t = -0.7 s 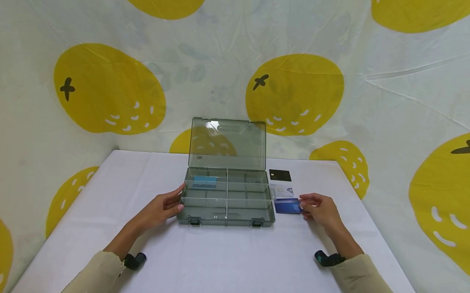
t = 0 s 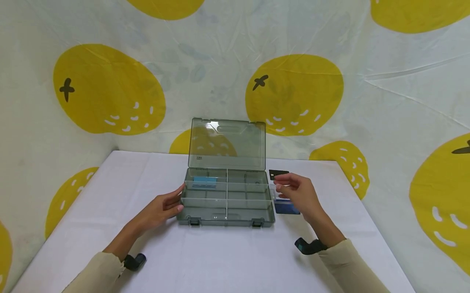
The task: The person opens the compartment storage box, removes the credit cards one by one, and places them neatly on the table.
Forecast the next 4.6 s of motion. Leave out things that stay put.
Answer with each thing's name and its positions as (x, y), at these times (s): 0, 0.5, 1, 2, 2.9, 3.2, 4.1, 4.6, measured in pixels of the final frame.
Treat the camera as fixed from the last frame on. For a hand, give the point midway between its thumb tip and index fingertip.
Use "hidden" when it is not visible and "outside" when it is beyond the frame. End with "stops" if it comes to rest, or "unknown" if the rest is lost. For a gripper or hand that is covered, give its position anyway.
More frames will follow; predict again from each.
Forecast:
light blue card with magnetic stripe: (205, 182) (205, 182) (205, 182) (202, 180) (195, 179) (195, 179) (205, 169) (218, 173)
right hand: (281, 182) (248, 173) (223, 169) (201, 168) (205, 167) (204, 171) (217, 164) (233, 170)

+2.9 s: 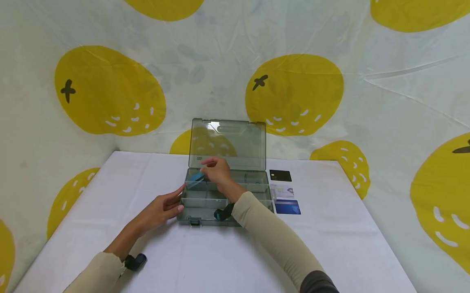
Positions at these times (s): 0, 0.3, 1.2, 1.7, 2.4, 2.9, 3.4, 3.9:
light blue card with magnetic stripe: (195, 179) (195, 179) (205, 169) (218, 173) (261, 192) (287, 207) (296, 224) (294, 229)
right hand: (206, 167) (204, 171) (217, 164) (233, 170) (278, 188) (303, 204) (311, 221) (310, 226)

